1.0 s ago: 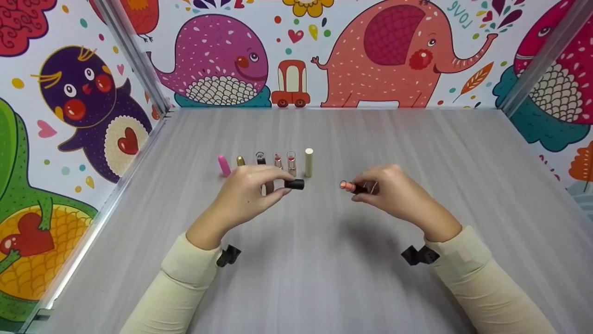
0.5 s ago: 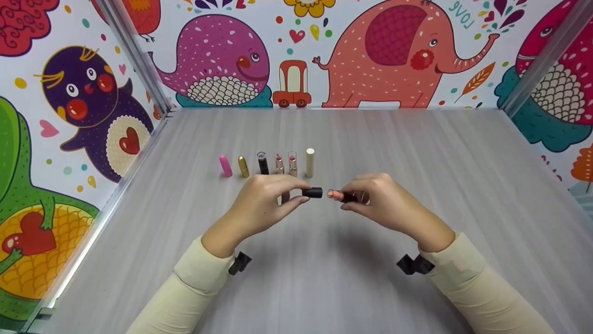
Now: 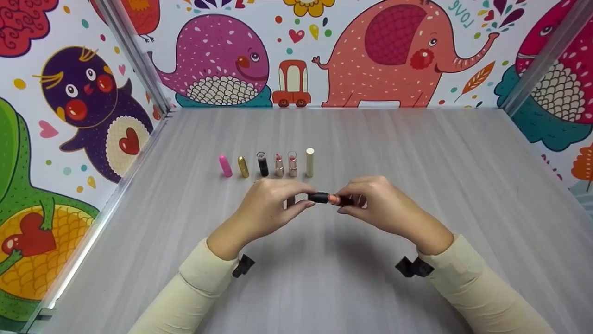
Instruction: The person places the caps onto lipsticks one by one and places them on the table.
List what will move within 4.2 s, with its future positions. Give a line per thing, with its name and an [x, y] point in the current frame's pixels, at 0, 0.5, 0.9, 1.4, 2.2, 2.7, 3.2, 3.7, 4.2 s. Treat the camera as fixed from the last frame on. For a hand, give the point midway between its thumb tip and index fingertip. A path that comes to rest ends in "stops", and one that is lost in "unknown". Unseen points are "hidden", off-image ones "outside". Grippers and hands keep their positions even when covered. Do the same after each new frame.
black lipstick cap: [318, 198] [319, 199] [320, 201] [321, 204] [322, 208] [324, 212] [323, 213] [324, 211] [323, 208]
coral lipstick with black base: [341, 200] [341, 200] [341, 201] [341, 202] [342, 203] [341, 206] [340, 207] [338, 208] [336, 211]
left hand: [316, 202] [317, 205] [318, 207] [319, 210] [323, 216] [323, 221] [322, 221] [323, 218] [323, 212]
right hand: [336, 212] [336, 212] [335, 212] [334, 213] [332, 213] [331, 215] [330, 216] [329, 216] [325, 219]

